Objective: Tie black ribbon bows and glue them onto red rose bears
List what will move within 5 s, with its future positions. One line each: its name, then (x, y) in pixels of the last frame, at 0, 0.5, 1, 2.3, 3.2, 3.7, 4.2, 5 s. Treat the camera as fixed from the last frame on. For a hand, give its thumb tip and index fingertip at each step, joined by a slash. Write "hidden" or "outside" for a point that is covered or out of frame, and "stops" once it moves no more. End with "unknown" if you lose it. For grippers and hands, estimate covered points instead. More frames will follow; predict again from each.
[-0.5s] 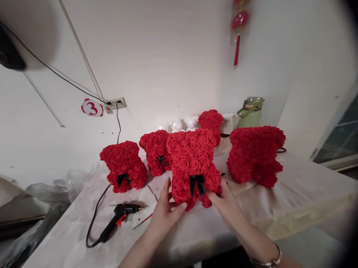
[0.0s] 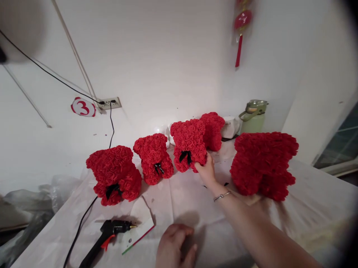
black ribbon bow with white lettering: (220, 196) (220, 196) (214, 201) (182, 224) (176, 229) (175, 230) (178, 227) (180, 238)
left hand: (192, 248)/(194, 235) (200, 259)/(196, 242) (195, 255)/(198, 243) (180, 230)/(181, 235) (180, 232)/(178, 233) (181, 236)/(179, 235) (177, 232)/(178, 226) (185, 239)/(182, 238)
right hand: (197, 163)/(203, 152) (198, 172)/(200, 164) (211, 198)/(211, 199) (184, 224)/(186, 231) (180, 233)/(186, 244) (181, 233)/(185, 245) (183, 226)/(187, 238) (183, 230)/(188, 241)

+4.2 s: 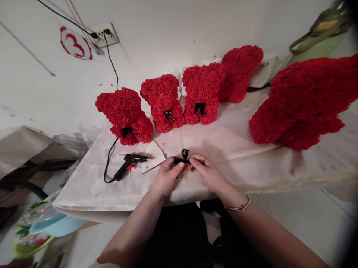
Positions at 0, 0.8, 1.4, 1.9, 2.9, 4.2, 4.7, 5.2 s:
black ribbon bow with white lettering: (184, 159) (186, 166) (186, 166) (186, 165) (185, 167) (186, 164) (185, 166) (184, 163)
left hand: (183, 162)/(184, 160) (190, 167)/(187, 167) (187, 167)/(183, 169) (184, 163)/(183, 165) (183, 171)/(181, 168) (184, 158)/(180, 165) (184, 157)/(180, 164) (172, 151)/(181, 162)
right hand: (189, 159)/(192, 168) (188, 162)/(193, 169) (188, 162)/(194, 168) (189, 160)/(194, 167) (188, 163)/(192, 168) (181, 165)/(185, 167) (182, 170)/(187, 170) (184, 161)/(186, 165)

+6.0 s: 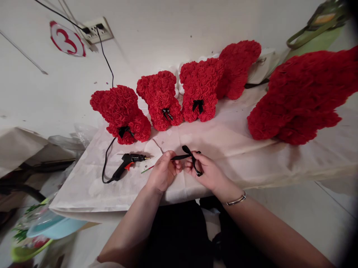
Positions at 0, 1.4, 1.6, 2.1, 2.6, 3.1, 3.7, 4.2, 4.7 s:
black ribbon bow with white lettering: (190, 156) (187, 158) (187, 157) (185, 160) (184, 161) (185, 162) (184, 161) (182, 161) (186, 158)
left hand: (172, 153)/(176, 158) (177, 159)/(177, 157) (167, 152)/(176, 153) (185, 165)/(182, 159) (184, 163)/(181, 164) (183, 162)/(182, 169) (184, 163)/(182, 165) (181, 160)/(179, 163) (174, 157)/(173, 155)
right hand: (192, 152)/(194, 158) (188, 158)/(189, 158) (188, 158)/(190, 158) (186, 159)/(188, 161) (184, 160)/(187, 163) (185, 159)/(189, 162) (185, 159)/(188, 163) (180, 165)/(183, 166) (185, 159)/(189, 161)

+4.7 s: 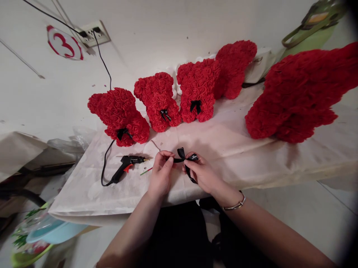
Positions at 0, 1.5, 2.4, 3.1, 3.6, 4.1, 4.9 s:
black ribbon bow with white lettering: (185, 159) (178, 162) (180, 162) (180, 168) (180, 173) (179, 172) (179, 166)
black hot glue gun: (126, 162) (126, 162) (126, 161) (138, 156) (150, 159) (136, 158) (127, 160)
left hand: (172, 158)/(172, 156) (179, 164)/(181, 175) (128, 165)/(119, 164) (141, 163)/(131, 159) (153, 167)/(142, 160) (139, 165)/(128, 160) (211, 117)/(207, 95)
right hand: (183, 160)/(187, 161) (180, 165)/(180, 161) (182, 164)/(186, 163) (184, 172)/(184, 166) (179, 176)/(185, 172) (182, 174)/(185, 169) (182, 167)/(182, 162)

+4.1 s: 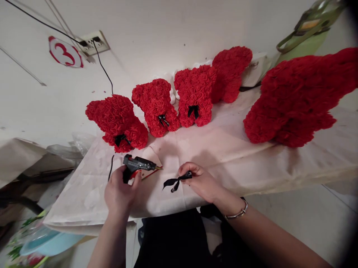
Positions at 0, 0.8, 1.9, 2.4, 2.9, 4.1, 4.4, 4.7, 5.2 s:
red rose bear: (293, 101) (293, 101) (297, 96) (196, 156) (167, 199) (163, 253) stops
black ribbon bow with white lettering: (178, 179) (177, 173) (177, 179) (195, 167) (215, 153) (141, 257) (175, 230) (172, 219) (170, 214)
black hot glue gun: (134, 165) (124, 169) stops
left hand: (137, 172)/(126, 167) (208, 124)/(203, 102) (297, 81)/(279, 67) (158, 56)/(166, 84) (150, 144)/(151, 151) (117, 264)/outside (165, 230)/(167, 229) (160, 216)/(161, 213) (158, 232)/(155, 209)
right hand: (181, 182)/(183, 176) (180, 175)/(180, 169) (181, 172)/(179, 167) unknown

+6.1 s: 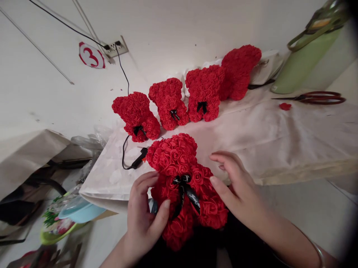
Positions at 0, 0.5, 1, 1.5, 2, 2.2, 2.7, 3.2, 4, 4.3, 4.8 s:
red rose bear: (183, 186) (180, 188) (177, 189) (181, 190) (177, 173) (182, 133) (183, 119) (178, 120) (180, 122) stops
black ribbon bow with white lettering: (182, 182) (181, 186) (184, 187) (182, 188) (184, 205) (187, 165) (187, 137) (179, 138) (178, 141) stops
black ribbon bow: (139, 130) (139, 130) (139, 130) (139, 130) (139, 130) (139, 130) (139, 130) (139, 130) (139, 130) (137, 130) (152, 125)
left hand: (164, 198)/(157, 180) (167, 197)/(153, 167) (172, 198)/(156, 169) (168, 197)/(152, 169) (168, 203)/(142, 163) (175, 163)/(157, 133) (178, 140)/(165, 123) (170, 143)/(157, 128) (159, 139)/(148, 129) (150, 131)/(144, 126) (157, 135)/(159, 130)
right hand: (212, 176)/(209, 161) (201, 198)/(199, 170) (184, 206)/(184, 192) (204, 185)/(204, 160) (204, 199)/(210, 155) (202, 161)/(213, 128) (198, 142)/(205, 121) (202, 139)/(204, 127) (200, 141)/(197, 137) stops

